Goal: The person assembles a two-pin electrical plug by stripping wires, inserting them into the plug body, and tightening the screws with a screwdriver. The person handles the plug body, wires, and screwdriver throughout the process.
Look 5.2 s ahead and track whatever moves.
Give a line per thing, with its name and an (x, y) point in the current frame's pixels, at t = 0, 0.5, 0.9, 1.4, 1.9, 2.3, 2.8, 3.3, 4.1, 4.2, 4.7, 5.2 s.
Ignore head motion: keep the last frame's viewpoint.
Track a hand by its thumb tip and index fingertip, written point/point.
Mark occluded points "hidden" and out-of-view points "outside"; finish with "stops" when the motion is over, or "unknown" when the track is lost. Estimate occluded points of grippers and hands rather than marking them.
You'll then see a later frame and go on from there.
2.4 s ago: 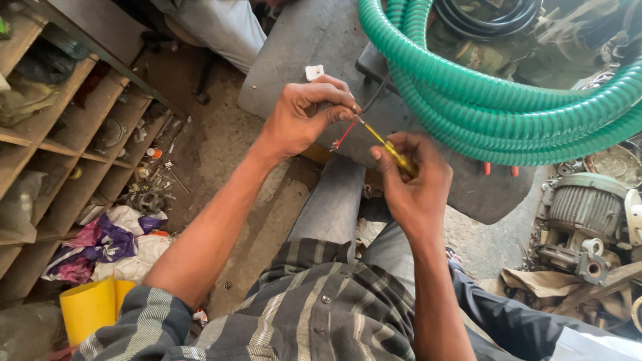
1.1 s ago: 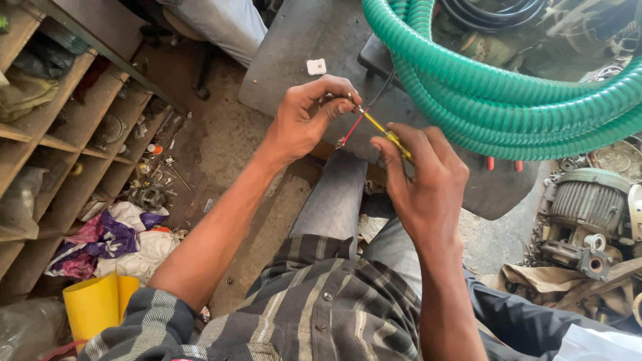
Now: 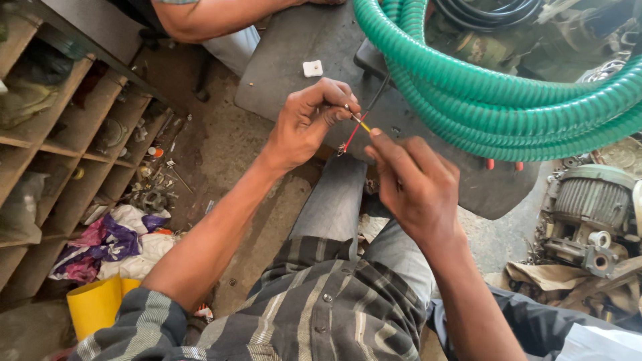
yellow tester screwdriver: (372, 133) (371, 131) (374, 138) (376, 137) (373, 138) (381, 141) (379, 152) (370, 198) (365, 203) (370, 205) (403, 222) (405, 227)
cable with red and black wires: (355, 128) (358, 129) (359, 133) (364, 139) (358, 137) (365, 141) (384, 140) stops
metal plug pin: (348, 109) (352, 112) (356, 113) (362, 120) (357, 116) (369, 123) (378, 140) stops
metal plug pin: hidden hidden hidden hidden hidden (335, 83) (335, 83) (337, 86) (327, 196) (328, 201) (350, 212) (359, 222)
left hand: (346, 110)/(345, 108) (348, 112)/(349, 112) (354, 117)/(352, 117) (362, 126)/(361, 122) (360, 124)/(358, 121) (370, 128)/(367, 125) (313, 92)/(317, 67) (336, 95)/(333, 82) (325, 203)/(327, 193) (328, 211)/(329, 198) (348, 216)/(361, 199) (344, 228)/(352, 210)
right hand: (374, 152)/(376, 134) (369, 150)/(379, 140) (380, 144)/(378, 141) (386, 157)/(382, 137) (372, 151)/(372, 140) (386, 148)/(385, 140) (379, 156)/(374, 154) (370, 203)/(369, 201) (343, 198)/(349, 185) (343, 199)/(346, 187) (370, 212)/(380, 201) (367, 225)/(389, 217)

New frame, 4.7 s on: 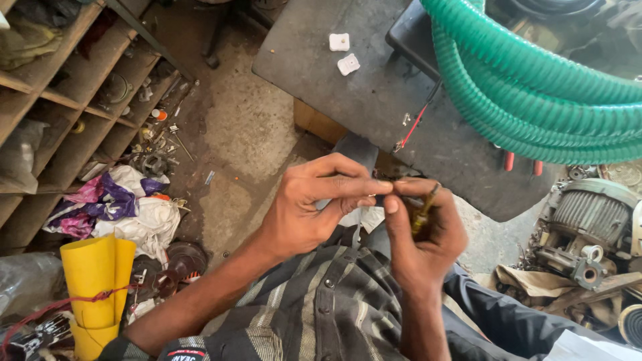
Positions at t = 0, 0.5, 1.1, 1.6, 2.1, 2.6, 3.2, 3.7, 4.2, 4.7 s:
yellow tester screwdriver: (423, 213) (426, 218) (438, 236) (419, 238) (416, 232) (420, 233) (421, 205) (446, 217) (443, 211) (439, 220)
metal plug pin: (373, 196) (380, 207) (390, 238) (368, 206) (370, 204) (384, 208) (399, 192) (386, 181) (396, 190) (399, 201)
left hand: (370, 200)/(387, 183) (364, 212)/(377, 194) (380, 239)/(396, 216) (366, 211)/(376, 204) (367, 204)/(378, 199) (360, 200)/(388, 198) (373, 184)/(406, 182) (378, 178)/(392, 171) (385, 192)/(398, 186) (389, 207)/(396, 196)
right hand: (390, 199)/(402, 189) (386, 212)/(411, 206) (408, 239)/(418, 217) (402, 237)/(411, 217) (404, 231)/(411, 212) (411, 233)/(411, 216) (439, 212)/(432, 191) (433, 227)/(437, 200) (443, 215)/(447, 198) (420, 217)/(432, 202)

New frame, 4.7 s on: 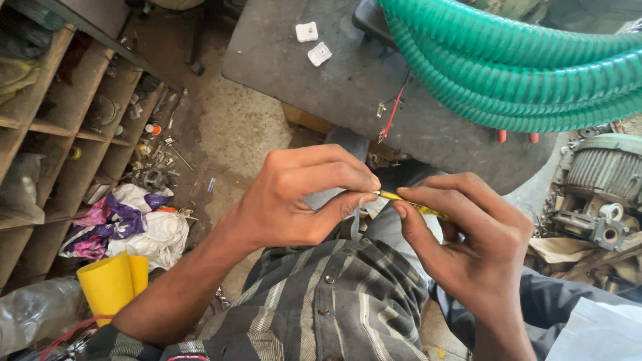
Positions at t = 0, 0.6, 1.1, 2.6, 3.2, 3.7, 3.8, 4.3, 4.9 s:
yellow tester screwdriver: (418, 207) (419, 218) (412, 212) (419, 217) (415, 206) (441, 203) (440, 200) (438, 202) (423, 197)
metal plug pin: (372, 193) (372, 197) (358, 186) (359, 202) (363, 187) (382, 184) (383, 183) (381, 183) (370, 179)
left hand: (364, 199)/(368, 188) (362, 202)/(366, 191) (350, 191)/(354, 181) (353, 198)/(368, 196) (360, 187)/(372, 178) (379, 189)/(387, 180) (381, 187)/(387, 178) (380, 186)/(388, 177) (368, 186)/(372, 174)
right hand: (400, 206)/(408, 188) (383, 206)/(385, 189) (399, 220)/(408, 192) (422, 215)/(436, 216) (417, 217)/(424, 192) (432, 200)/(450, 188) (434, 209)/(449, 190) (430, 206)/(440, 186) (415, 198)/(431, 181)

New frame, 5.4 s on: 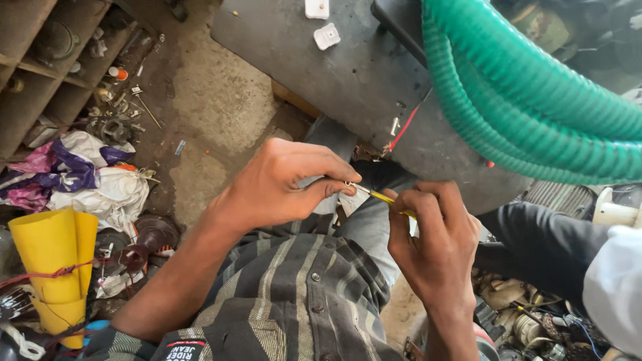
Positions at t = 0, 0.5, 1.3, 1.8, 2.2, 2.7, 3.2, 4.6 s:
yellow tester screwdriver: (395, 205) (398, 210) (428, 152) (428, 132) (426, 129) (430, 132) (433, 134) (428, 147)
cable with red and black wires: (405, 126) (405, 126) (412, 119) (420, 126) (418, 127) (422, 134) (424, 134) (424, 125)
metal plug pin: (395, 126) (395, 126) (397, 125) (417, 130) (415, 132) (424, 138) (427, 141) (429, 144)
metal plug pin: (348, 183) (363, 92) (371, 77) stops
left hand: (349, 188)/(352, 179) (362, 96)/(362, 85) (391, 111)/(395, 106) (389, 153)/(392, 129) (382, 153)/(380, 147) (384, 168)/(379, 143) (347, 159)/(347, 170) (398, 146)/(401, 133)
right hand: (394, 204)/(406, 204) (382, 170)/(400, 174) (406, 143)/(396, 142) (404, 131)/(397, 131) (405, 128)/(402, 130) (411, 132)/(406, 132) (413, 130)/(413, 131) (405, 142)/(399, 141)

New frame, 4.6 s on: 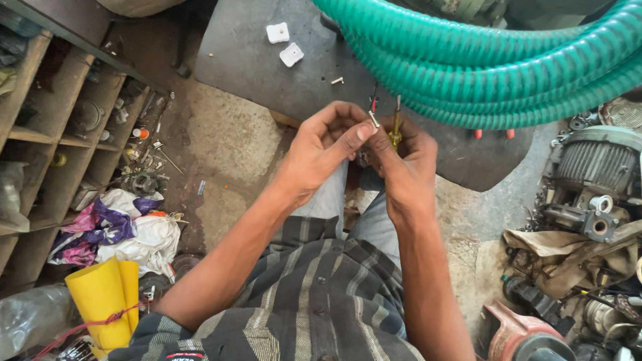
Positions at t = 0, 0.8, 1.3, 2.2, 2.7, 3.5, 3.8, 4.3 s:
yellow tester screwdriver: (395, 128) (395, 154) (425, 154) (421, 158) (432, 143) (439, 138) (431, 146) (387, 163)
cable with red and black wires: (373, 106) (386, 111) (401, 114) (393, 108) (381, 104) (380, 120) (383, 119) (376, 106)
metal plug pin: (373, 119) (376, 116) (389, 114) (392, 115) (380, 115) (391, 117) (392, 119) (375, 116)
left hand: (364, 132)/(367, 122) (370, 139)/(372, 113) (387, 141)/(387, 143) (395, 133)/(397, 117) (379, 125)/(381, 114) (374, 139)/(384, 132) (373, 137)/(373, 129) (367, 131)/(366, 126)
right hand: (372, 128)/(368, 129) (381, 149)/(382, 132) (401, 145)/(403, 128) (400, 137)/(422, 137) (392, 135)/(405, 130) (387, 138)/(396, 116) (383, 137)/(415, 122) (381, 139)/(389, 133)

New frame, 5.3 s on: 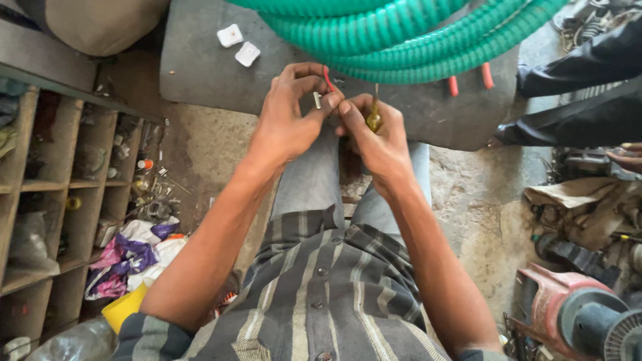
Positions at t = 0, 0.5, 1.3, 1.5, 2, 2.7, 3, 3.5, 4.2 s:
yellow tester screwdriver: (374, 114) (369, 122) (339, 133) (331, 142) (329, 117) (358, 88) (337, 96) (332, 88) (333, 99)
cable with red and black wires: (329, 82) (332, 77) (326, 71) (325, 77) (312, 79) (327, 84) (299, 98) (289, 97) (291, 93)
metal plug pin: (318, 100) (331, 94) (327, 89) (329, 96) (301, 97) (313, 80) (286, 84) (278, 77) (285, 88)
metal plug pin: (295, 66) (295, 66) (295, 66) (295, 66) (295, 66) (293, 71) (281, 100) (280, 109) (279, 99)
left hand: (335, 98)/(331, 93) (326, 96)/(325, 92) (323, 94)/(318, 100) (325, 98)/(320, 103) (306, 103)/(305, 97) (296, 65)/(292, 55) (275, 99)/(274, 89) (273, 109)/(282, 101) (272, 95)/(278, 92)
right hand: (343, 104)/(339, 117) (344, 99)/(339, 102) (335, 112)/(332, 102) (332, 122)/(336, 120) (341, 111)/(305, 83) (334, 86)/(329, 73) (309, 95)/(306, 84) (295, 89)/(298, 76) (300, 87)/(304, 77)

